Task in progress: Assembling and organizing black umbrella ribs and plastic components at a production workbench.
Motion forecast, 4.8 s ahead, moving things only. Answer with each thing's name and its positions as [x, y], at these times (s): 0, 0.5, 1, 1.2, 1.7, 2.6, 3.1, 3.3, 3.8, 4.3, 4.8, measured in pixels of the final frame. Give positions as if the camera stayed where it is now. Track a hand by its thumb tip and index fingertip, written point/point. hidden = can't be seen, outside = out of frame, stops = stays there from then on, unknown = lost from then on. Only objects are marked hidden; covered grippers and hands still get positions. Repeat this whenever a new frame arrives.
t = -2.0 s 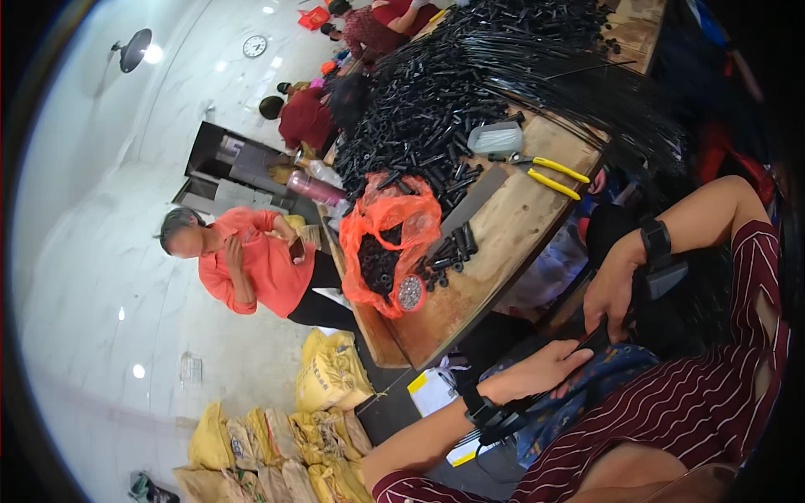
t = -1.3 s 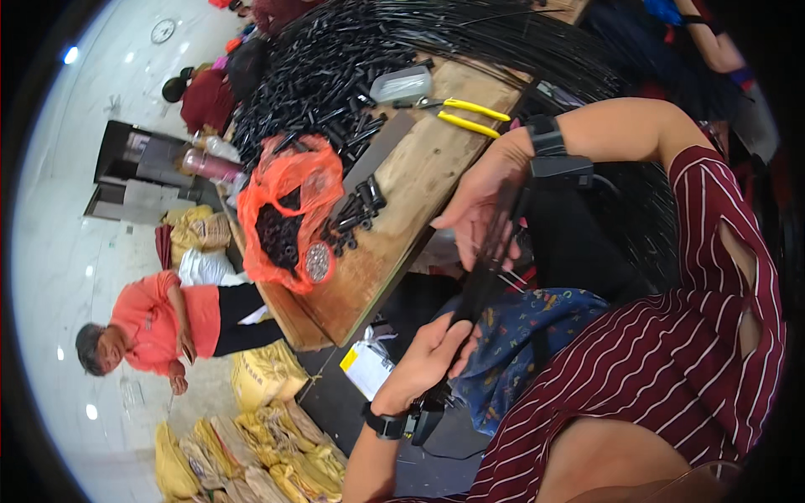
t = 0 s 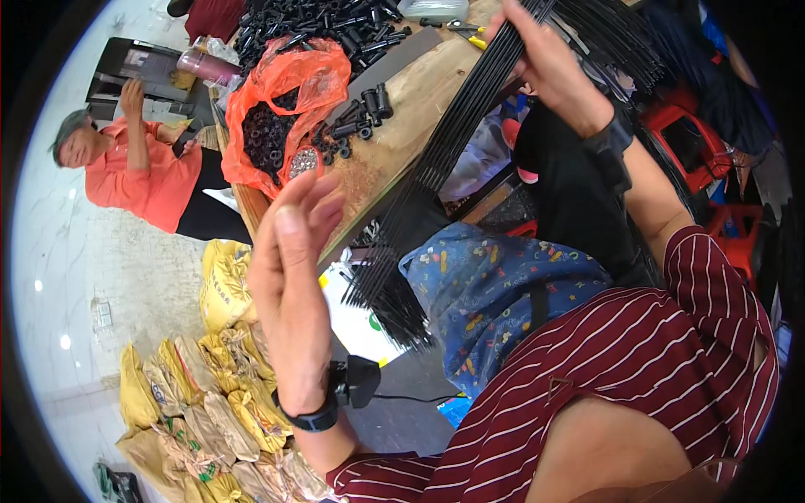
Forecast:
bundle of black umbrella ribs: [455, 132] [481, 110] [439, 171] [426, 162] [442, 157] [481, 173] [491, 169] [490, 163] [482, 147] [489, 141] [492, 146]
black plastic tubular runner: hidden hidden hidden hidden hidden hidden hidden hidden hidden [390, 100] [368, 196]
left hand: [281, 207]/[311, 175] [355, 153]/[373, 141] [339, 130]/[354, 120] [369, 113]/[375, 106] [396, 102]/[391, 86] [371, 144]/[382, 132] [386, 147]/[409, 123] [388, 144]/[410, 122] [386, 117]/[367, 113] [392, 113]/[376, 106] [375, 209]/[368, 188]
right hand: [510, 9]/[494, 33] [423, 39]/[435, 72] [403, 180]/[429, 196] [397, 183]/[417, 200] [423, 122]/[409, 158] [423, 142]/[424, 165] [428, 143]/[424, 157] [428, 146]/[423, 157] [437, 127]/[432, 141] [445, 122]/[442, 129] [444, 129]/[443, 134]

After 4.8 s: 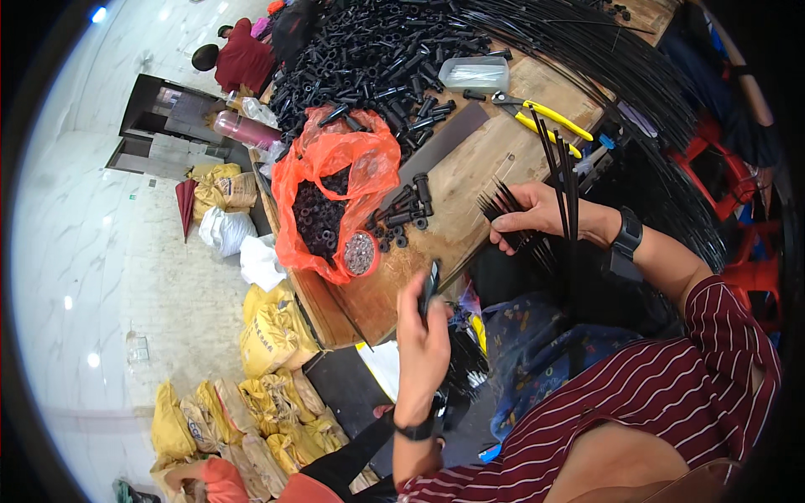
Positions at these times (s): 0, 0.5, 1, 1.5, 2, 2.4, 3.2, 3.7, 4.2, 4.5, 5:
bundle of black umbrella ribs: [541, 239] [529, 248] [542, 246] [539, 248] [536, 250] [537, 253] [539, 259] stops
black plastic tubular runner: [429, 287] [292, 476] [403, 182] [403, 194] [423, 214] [422, 214] [429, 212] [429, 213] [431, 213] [432, 214] [424, 224]
left hand: [436, 300]/[427, 277] [317, 495]/[307, 454] [410, 195]/[396, 192] [401, 206]/[393, 196] [448, 218]/[449, 209] [450, 215]/[456, 208] [454, 215]/[452, 200] [457, 220]/[458, 202] [453, 218]/[453, 203] [456, 219]/[455, 201] [447, 221]/[448, 211]
right hand: [498, 224]/[496, 226] [488, 235]/[487, 239] [506, 234]/[502, 237] [493, 238]/[495, 242] [493, 243]/[486, 238] [494, 242]/[490, 240] [496, 242]/[490, 239] [495, 246]/[490, 241] [495, 249]/[487, 244] [493, 249]/[488, 245] [495, 239]/[491, 235]

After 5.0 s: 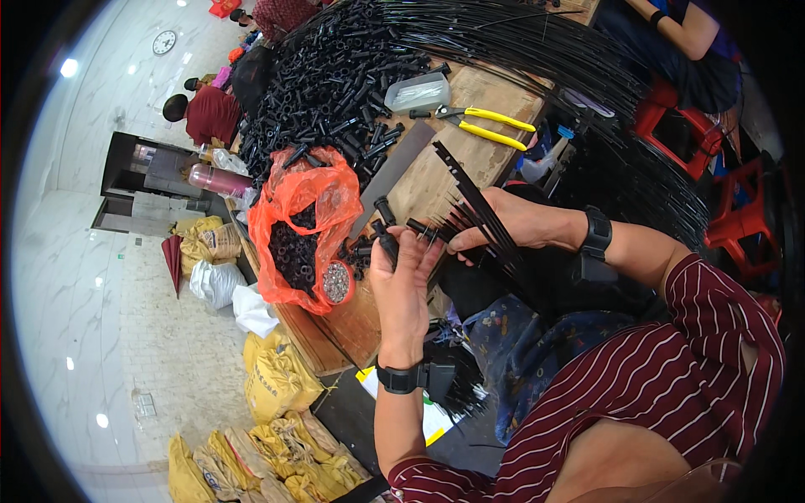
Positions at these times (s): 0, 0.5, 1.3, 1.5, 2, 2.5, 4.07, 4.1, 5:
bundle of black umbrella ribs: [503, 257] [505, 256] [501, 257] [501, 260] [492, 258] [479, 268] [508, 281] stops
black plastic tubular runner: [386, 243] [404, 249] [409, 256] [412, 257] [406, 256] [398, 264] [399, 245] [399, 245] [405, 242]
small black plastic notch cap: [421, 229] [422, 226] [418, 230] [418, 229] [413, 231] [407, 241] hidden hidden hidden
left hand: [406, 236]/[407, 226] [428, 244]/[419, 235] [439, 250]/[418, 234] [436, 249]/[422, 233] [427, 248]/[415, 233] [416, 263]/[401, 244] [392, 248]/[394, 232] [393, 248]/[395, 231] [411, 251]/[400, 228]
right hand: [455, 244]/[453, 242] [455, 241]/[458, 243] [455, 246]/[444, 240] [456, 253]/[435, 242] [447, 249]/[440, 246] [439, 252]/[427, 250] [452, 256]/[440, 268] stops

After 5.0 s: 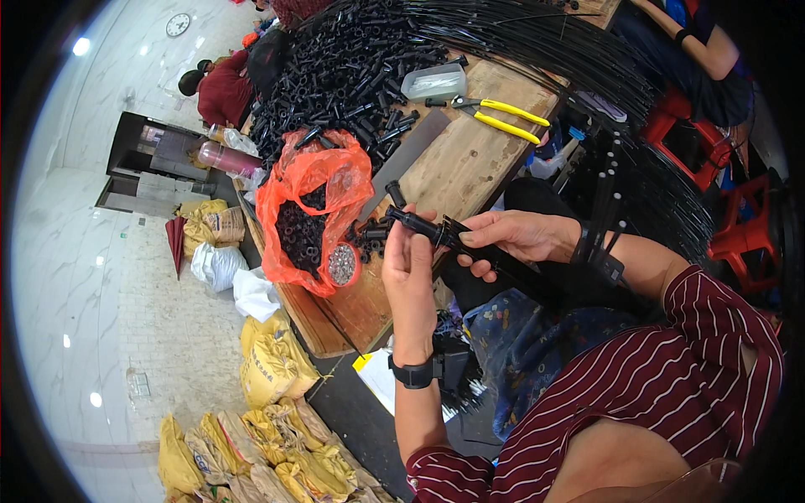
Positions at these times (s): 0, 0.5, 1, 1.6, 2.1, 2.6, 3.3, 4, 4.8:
left hand: [422, 232]/[412, 210] [435, 247]/[427, 244] [432, 253]/[422, 233] [452, 236]/[442, 217] [447, 237]/[423, 216] [446, 241]/[433, 234] [437, 238]/[420, 223] [435, 239]/[422, 215] [432, 238]/[426, 219]

